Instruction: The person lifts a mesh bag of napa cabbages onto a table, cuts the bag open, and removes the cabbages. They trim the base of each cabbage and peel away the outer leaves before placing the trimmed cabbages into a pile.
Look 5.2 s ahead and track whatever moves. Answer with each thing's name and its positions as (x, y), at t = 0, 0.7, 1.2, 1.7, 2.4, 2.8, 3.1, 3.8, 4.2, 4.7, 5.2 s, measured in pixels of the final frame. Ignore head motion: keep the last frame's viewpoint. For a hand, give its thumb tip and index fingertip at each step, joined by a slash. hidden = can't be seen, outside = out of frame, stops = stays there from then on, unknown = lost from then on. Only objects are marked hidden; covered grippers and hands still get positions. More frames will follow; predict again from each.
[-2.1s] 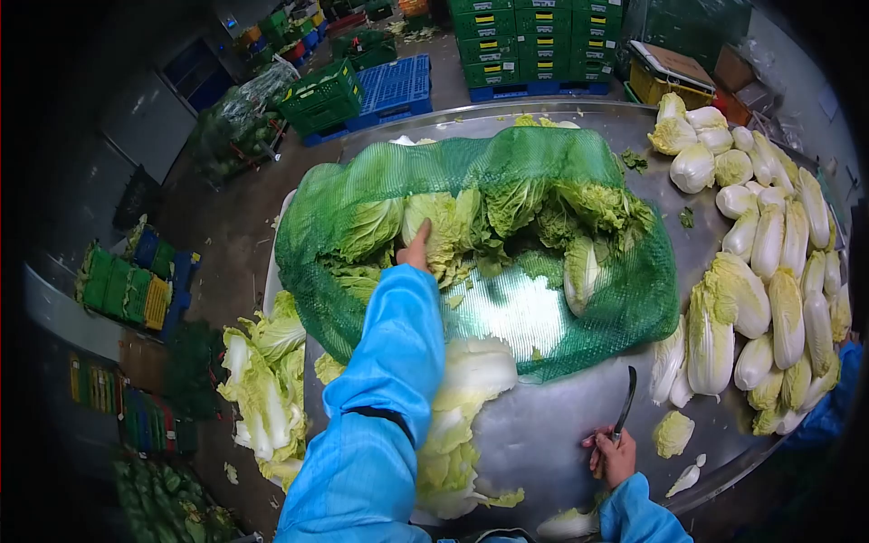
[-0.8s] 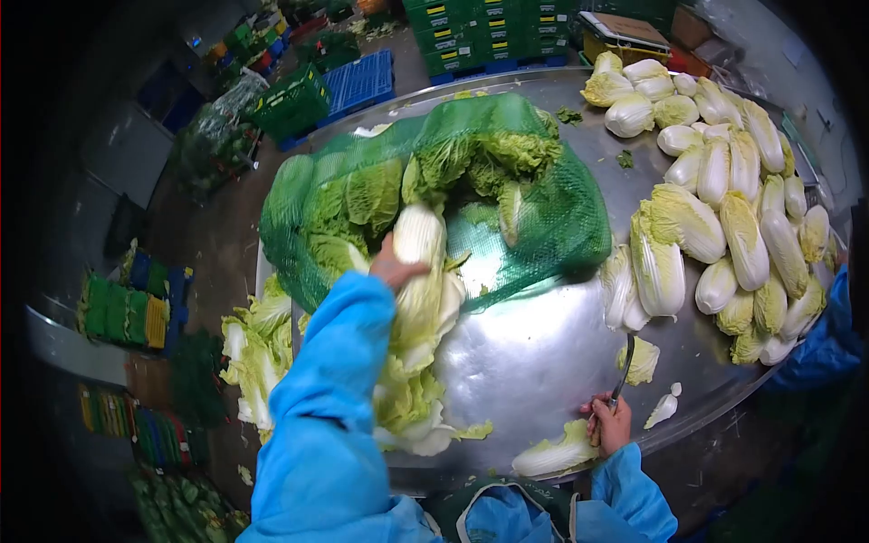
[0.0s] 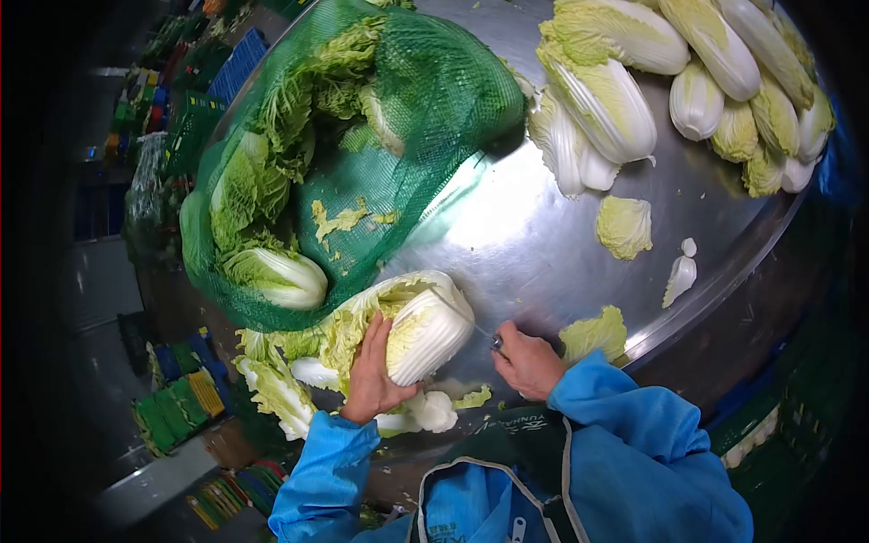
napa cabbage: (411, 333) (406, 329) (384, 399) (371, 418) (357, 443) (362, 431) (378, 424) (304, 384) (320, 341) (541, 224) (553, 241)
curved knife: (482, 331) (464, 297) (376, 328) (340, 361) (363, 315) (353, 388) (414, 365) (539, 311) (462, 340) (650, 86) (590, 104)
broad white-stemmed cabbage leaf: hidden hidden hidden hidden hidden hidden (409, 378) (468, 366) (429, 416) hidden hidden
left hand: (415, 384)/(388, 321) (405, 378)/(376, 315) (407, 434)/(352, 368) (351, 415)/(347, 388) (377, 453)/(308, 422) (396, 452)/(335, 416) (406, 446)/(339, 418) (273, 429)/(284, 398) (315, 393)/(349, 375) (526, 312)/(600, 304) (568, 331)/(548, 263)
right hand: (496, 355)/(506, 341) (482, 331)/(484, 320) (395, 391)/(401, 369) (361, 414)/(366, 384) (365, 342)/(374, 307) (367, 438)/(372, 393) (401, 403)/(411, 369) (505, 345)/(516, 313) (428, 401)/(435, 354) (662, 193)/(597, 124) (587, 184)/(569, 156)

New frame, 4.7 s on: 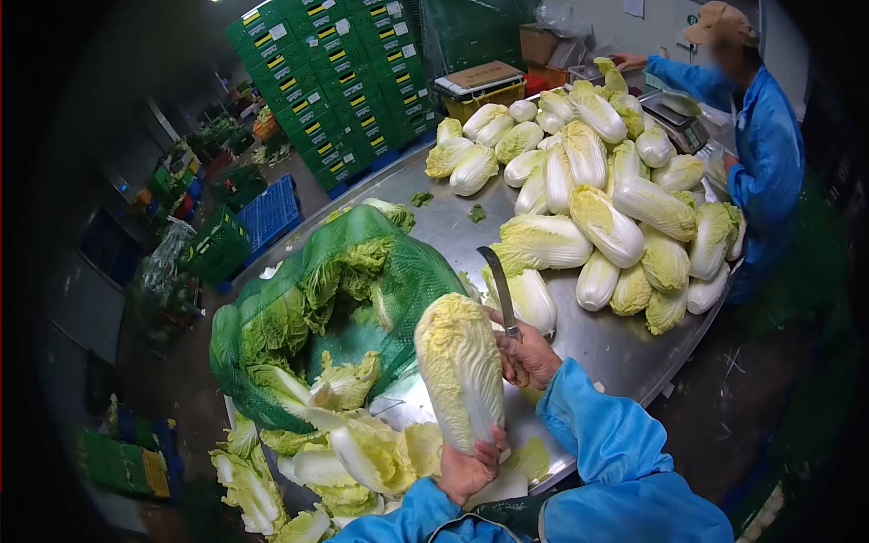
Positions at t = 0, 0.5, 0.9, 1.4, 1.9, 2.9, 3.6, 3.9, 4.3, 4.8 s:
napa cabbage: (460, 369) (467, 379) (439, 434) (432, 457) (432, 450) (434, 438) (450, 416) (433, 416) (411, 404) (402, 442)
curved knife: (502, 295) (487, 306) (430, 320) (427, 374) (479, 313) (459, 369) (477, 400) (459, 403) (462, 413) (470, 324)
pale yellow cabbage leaf: hidden hidden hidden hidden hidden hidden hidden hidden (438, 391) (452, 343)
left hand: (452, 418)/(496, 413) (473, 424)/(472, 397) (417, 472)/(437, 437) (414, 496)/(423, 455) (417, 503)/(418, 453) (416, 471)/(416, 458) (461, 442)/(425, 428) (449, 428)/(440, 417) (424, 443)/(426, 418) (383, 485)/(428, 455)
right hand: (496, 341)/(485, 317) (477, 346)/(480, 335) (440, 364)/(440, 352) (439, 399)/(428, 380) (472, 363)/(475, 355) (440, 405)/(449, 386) (472, 428)/(479, 426) (458, 429)/(466, 407) (447, 421)/(451, 404) (468, 347)/(475, 354)

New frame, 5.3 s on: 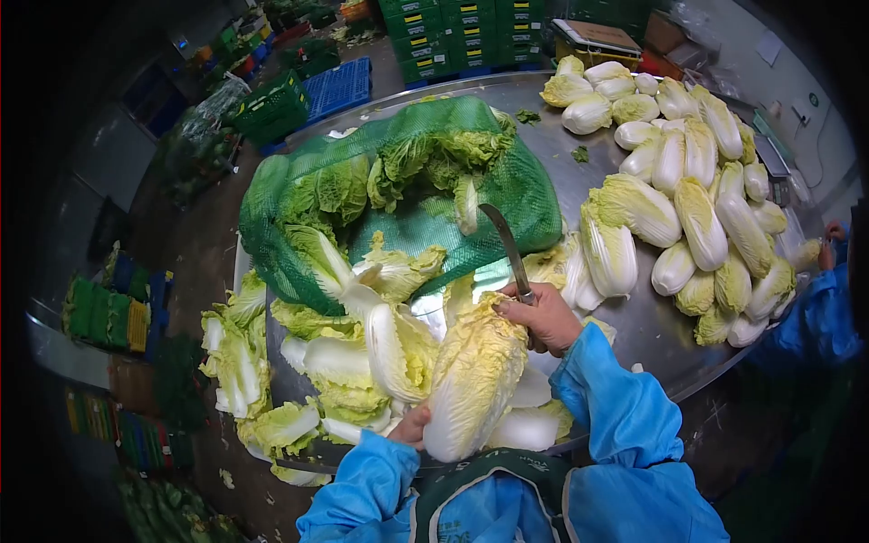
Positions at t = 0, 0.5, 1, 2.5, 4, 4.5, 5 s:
napa cabbage: (475, 380) (484, 372) (482, 371) (409, 384) (424, 344) (417, 348) (394, 359)
curved knife: (512, 255) (571, 259) (528, 262) (458, 308) (476, 303) (490, 304) (495, 288)
left hand: (438, 426)/(465, 382) (464, 434)/(451, 366) (466, 434)/(453, 369) (412, 436)/(399, 393) (375, 374)/(357, 358) (431, 390)/(410, 354) (383, 398)/(398, 364)
right hand: (497, 310)/(493, 303) (536, 289)/(532, 281) (510, 314)/(507, 304) (433, 356)/(438, 346) (458, 350)/(451, 339) (463, 343)/(461, 336) (467, 330)/(465, 325)

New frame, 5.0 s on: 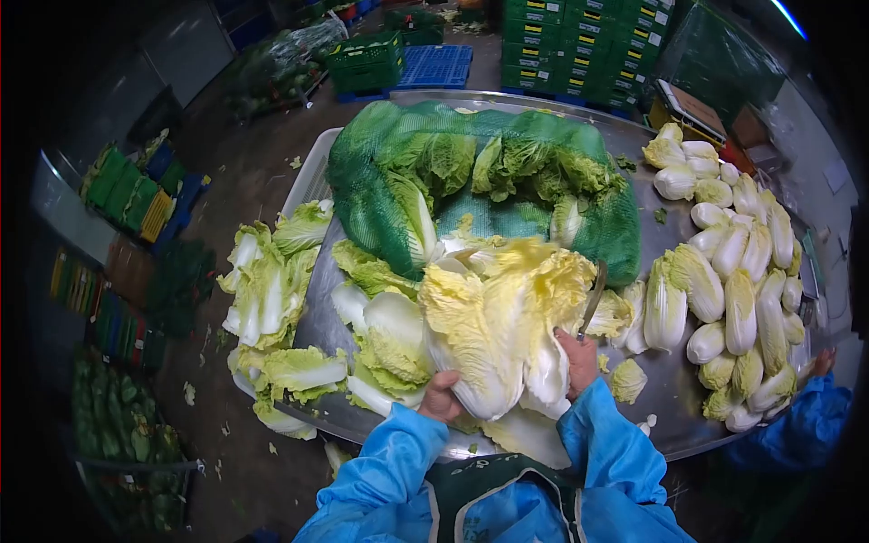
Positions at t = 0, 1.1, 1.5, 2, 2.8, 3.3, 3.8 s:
napa cabbage: (475, 339) (528, 368) (517, 377) (505, 391) (485, 375) (502, 374) (502, 336)
curved knife: (592, 304) (587, 312) (588, 307) (511, 352) (589, 328) (601, 322) (537, 357)
crinkled yellow cabbage leaf: (553, 319) (586, 306) stops
left hand: (454, 375)/(471, 346) (520, 393)/(509, 344) (503, 408)/(503, 349) (475, 411)/(492, 362) (450, 402)/(462, 346) (479, 409)/(474, 349) (479, 347)/(489, 331)
right hand: (556, 333)/(552, 328) (560, 360)/(563, 331) (552, 352)/(554, 352) (535, 387)/(529, 349) (562, 388)/(572, 335) (547, 382)/(547, 352) (514, 380)/(538, 329)

